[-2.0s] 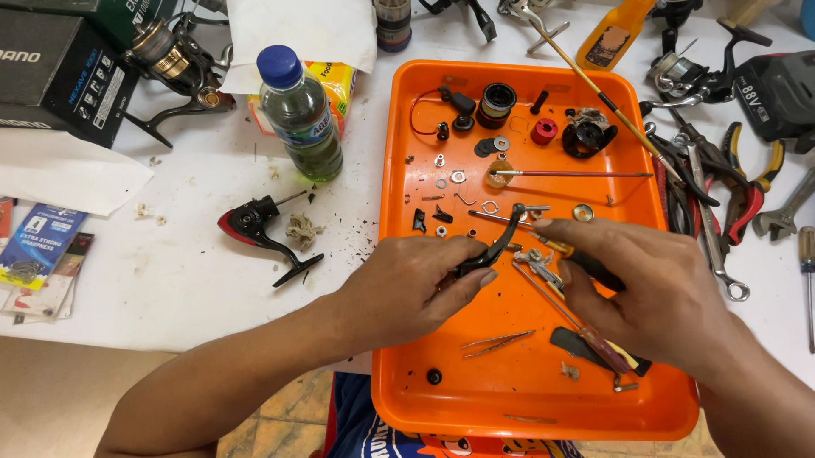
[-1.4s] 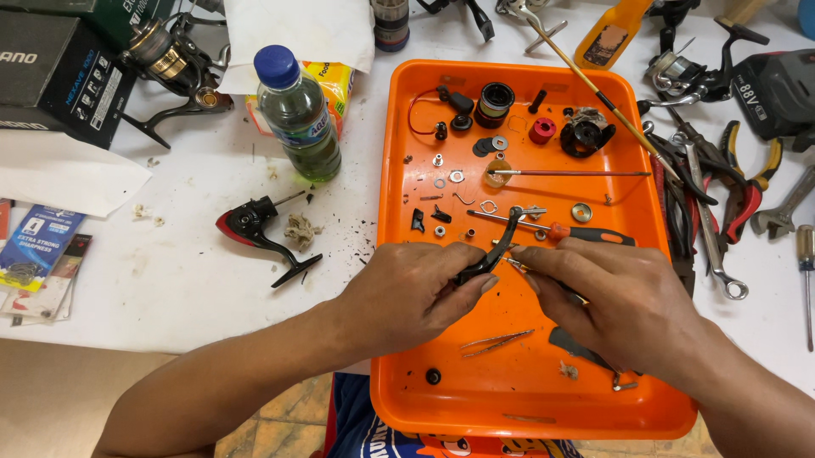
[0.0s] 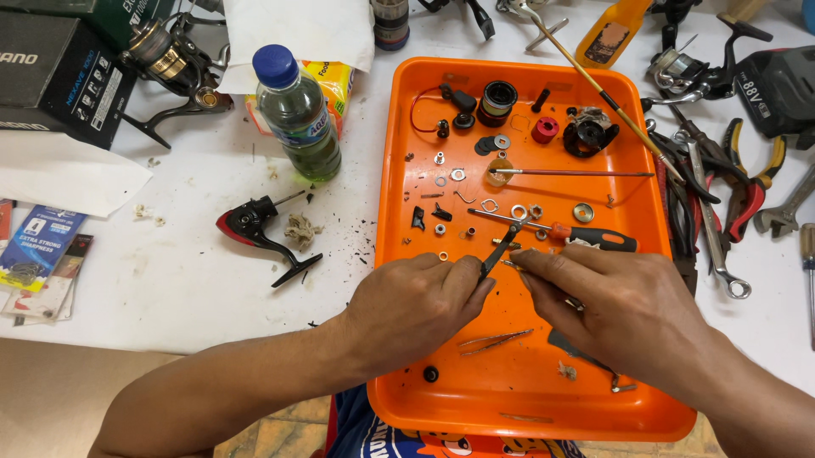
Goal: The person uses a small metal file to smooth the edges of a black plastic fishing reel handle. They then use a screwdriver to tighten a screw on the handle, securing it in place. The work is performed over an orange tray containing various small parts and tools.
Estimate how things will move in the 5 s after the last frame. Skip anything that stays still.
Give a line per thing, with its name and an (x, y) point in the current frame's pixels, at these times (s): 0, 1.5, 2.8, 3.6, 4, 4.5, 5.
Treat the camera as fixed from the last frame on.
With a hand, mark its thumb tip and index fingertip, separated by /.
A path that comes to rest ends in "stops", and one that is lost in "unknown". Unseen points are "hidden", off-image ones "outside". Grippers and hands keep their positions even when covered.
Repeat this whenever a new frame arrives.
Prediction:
small black screwdriver with gold tip: (551, 286) (557, 285) (544, 301) (561, 294) (553, 296) (564, 281) (574, 277)
left hand: (494, 282)/(459, 286) (491, 287)/(460, 281) (497, 290)/(462, 289) (496, 302)/(490, 274) (496, 304)/(488, 274) (497, 297)/(471, 277) (495, 296)/(486, 284)
right hand: (529, 276)/(519, 258) (530, 273)/(521, 257) (521, 297)/(509, 273) (541, 286)/(522, 266) (534, 295)/(517, 273) (540, 281)/(526, 260) (548, 277)/(550, 256)

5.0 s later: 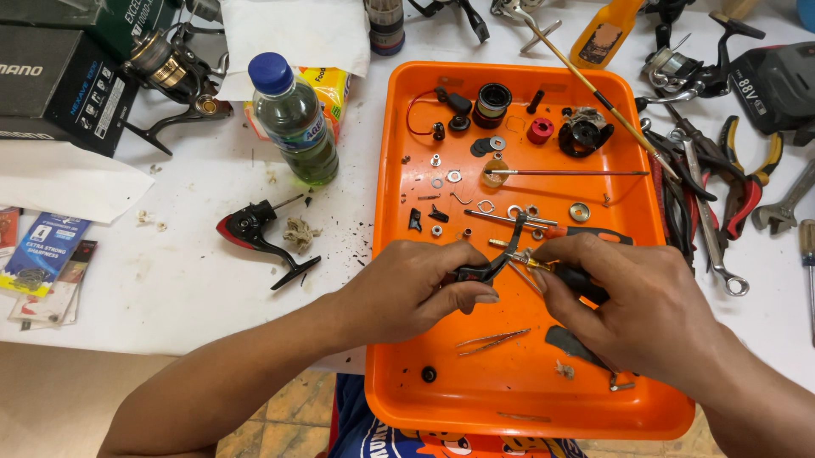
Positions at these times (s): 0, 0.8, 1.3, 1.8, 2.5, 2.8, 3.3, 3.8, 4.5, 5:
small black screwdriver with gold tip: (569, 276) (570, 266) (569, 270) (569, 265) (558, 275) (573, 264) (551, 273) (536, 284) (544, 278) (580, 253)
left hand: (490, 296)/(482, 284) (491, 297)/(469, 276) (489, 296)/(470, 275) (492, 297)/(467, 280) (489, 289)/(458, 279) (491, 292)/(459, 282) (486, 280)/(452, 273) (493, 274)/(443, 282) (495, 282)/(444, 281) (481, 284)/(483, 288)
right hand: (543, 277)/(545, 256) (547, 267)/(550, 250) (541, 272)/(545, 258) (542, 266)/(545, 251) (532, 275)/(537, 266) (547, 264)/(546, 245) (529, 269)/(534, 262) (515, 286)/(520, 272) (521, 278)/(518, 278) (532, 261)/(562, 188)

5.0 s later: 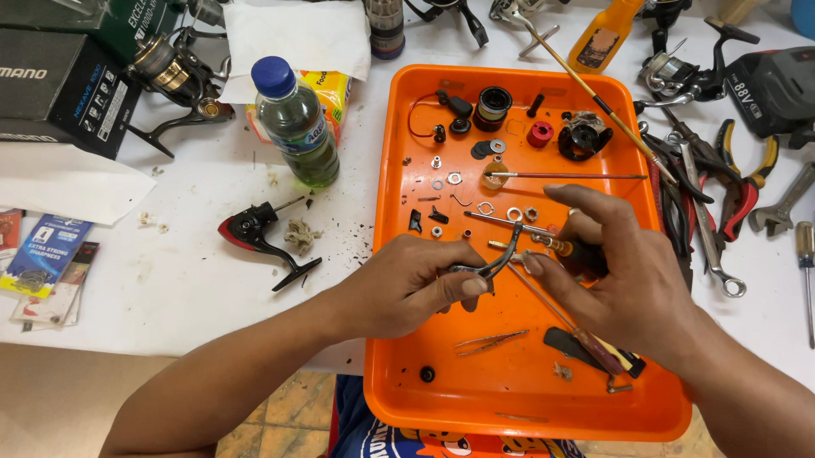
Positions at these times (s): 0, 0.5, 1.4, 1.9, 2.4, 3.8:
black curved fishing reel handle: (498, 265) (501, 275) (486, 262) (493, 275) (498, 288) (491, 291)
small black screwdriver with gold tip: (578, 254) (570, 246) (579, 253) (571, 258) (571, 265) (565, 278)
left hand: (481, 284)/(482, 289) (483, 287)/(488, 315) (465, 268)/(445, 295) (477, 287)/(490, 306) (486, 311)/(501, 305) (483, 324)/(452, 318)
right hand: (532, 262)/(561, 190) (537, 245)/(542, 240) (539, 255)/(542, 216) (535, 265)/(529, 242) (526, 277)/(517, 244) (523, 275)/(514, 254)

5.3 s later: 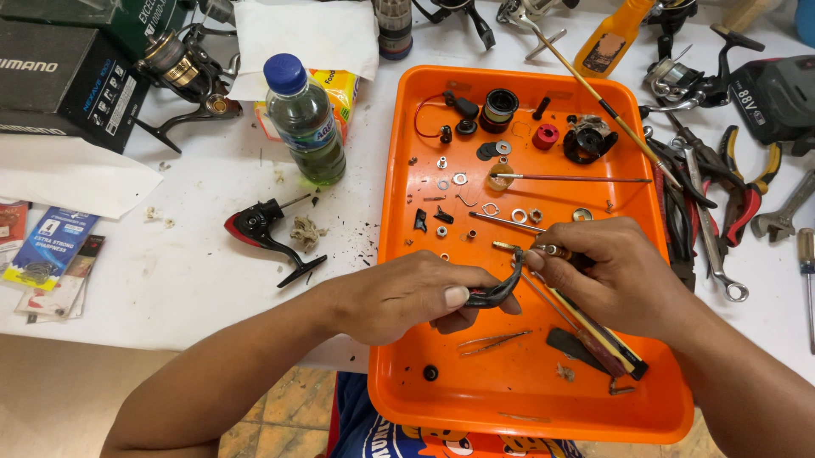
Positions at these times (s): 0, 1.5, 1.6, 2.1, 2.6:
black curved fishing reel handle: (499, 291) (478, 254) (466, 223) (471, 220) (466, 201)
small black screwdriver with gold tip: (568, 256) (574, 260) (574, 237) (516, 317) (522, 312)
left hand: (466, 292)/(513, 312) (484, 266)/(482, 264) (470, 237)/(466, 243) (454, 217)/(463, 242) (446, 202)/(449, 230)
right hand: (527, 256)/(539, 272) (543, 260)/(538, 272) (570, 217)/(551, 246) (504, 331)/(499, 313) (602, 266)/(574, 240)

